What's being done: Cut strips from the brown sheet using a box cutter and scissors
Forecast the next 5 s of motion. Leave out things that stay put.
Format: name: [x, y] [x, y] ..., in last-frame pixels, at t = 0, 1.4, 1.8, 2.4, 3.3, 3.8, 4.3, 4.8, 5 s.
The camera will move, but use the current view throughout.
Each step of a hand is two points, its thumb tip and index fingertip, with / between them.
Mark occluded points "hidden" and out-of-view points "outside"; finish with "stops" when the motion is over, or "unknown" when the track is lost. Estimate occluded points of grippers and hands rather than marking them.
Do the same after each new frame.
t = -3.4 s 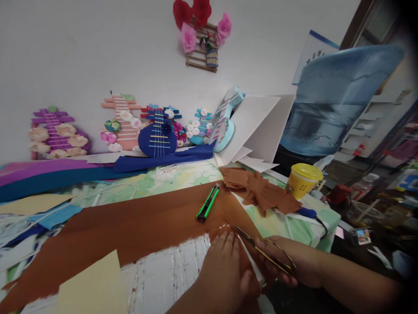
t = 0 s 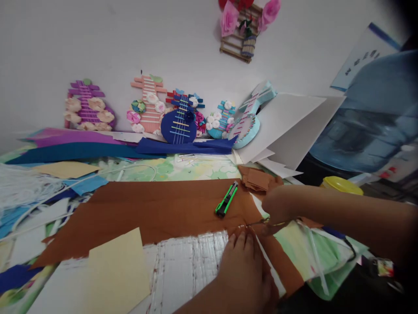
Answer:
gold-handled scissors: [263, 222] [274, 226] [274, 225] [275, 224] [275, 219] [271, 223] [269, 224] stops
left hand: [272, 276]/[256, 238] [271, 275]/[258, 241] [271, 276]/[257, 244] [272, 276]/[258, 242] [274, 281]/[259, 249] [273, 281]/[258, 247] [277, 294]/[266, 255] [279, 295]/[267, 257] [282, 296]/[272, 256]
right hand: [256, 219]/[270, 214] [269, 236]/[298, 229] unknown

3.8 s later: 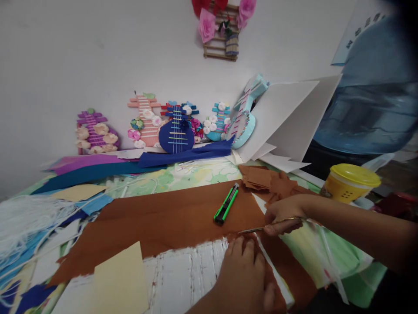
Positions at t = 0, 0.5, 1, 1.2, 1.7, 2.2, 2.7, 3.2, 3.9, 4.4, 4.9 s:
left hand: [278, 290]/[262, 252] [283, 305]/[271, 261] [285, 305]/[271, 263] [288, 306]/[276, 261] [284, 307]/[271, 268] [285, 306]/[270, 268] [285, 306]/[270, 272] [284, 306]/[270, 272] stops
right hand: [263, 235]/[284, 234] [262, 235]/[284, 236] [265, 235]/[285, 237] [264, 239]/[285, 239] [267, 244]/[283, 241] [269, 243]/[286, 242] [269, 242]/[286, 240] [270, 236]/[290, 238] [266, 237]/[284, 237] [271, 233]/[291, 234] [262, 236]/[280, 237]

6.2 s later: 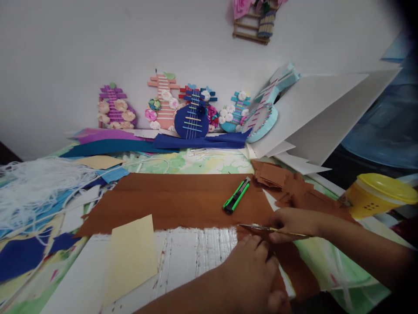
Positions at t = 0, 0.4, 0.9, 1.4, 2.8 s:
gold-handled scissors: [273, 230] [274, 231] [270, 229] [270, 230] [303, 248]
left hand: [289, 301]/[275, 260] [288, 300]/[276, 262] [289, 299]/[275, 260] [287, 300]/[276, 256] [286, 301]/[287, 276]
right hand: [271, 241]/[281, 240] [271, 240]/[280, 244] [268, 241]/[277, 243] [270, 247]/[279, 241] [288, 240]/[298, 247]

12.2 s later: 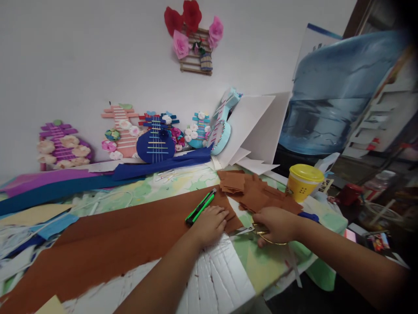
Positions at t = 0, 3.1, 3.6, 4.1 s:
gold-handled scissors: [256, 230] hidden hidden [273, 236]
large brown sheet: [124, 241] [124, 241] [124, 241] [151, 234]

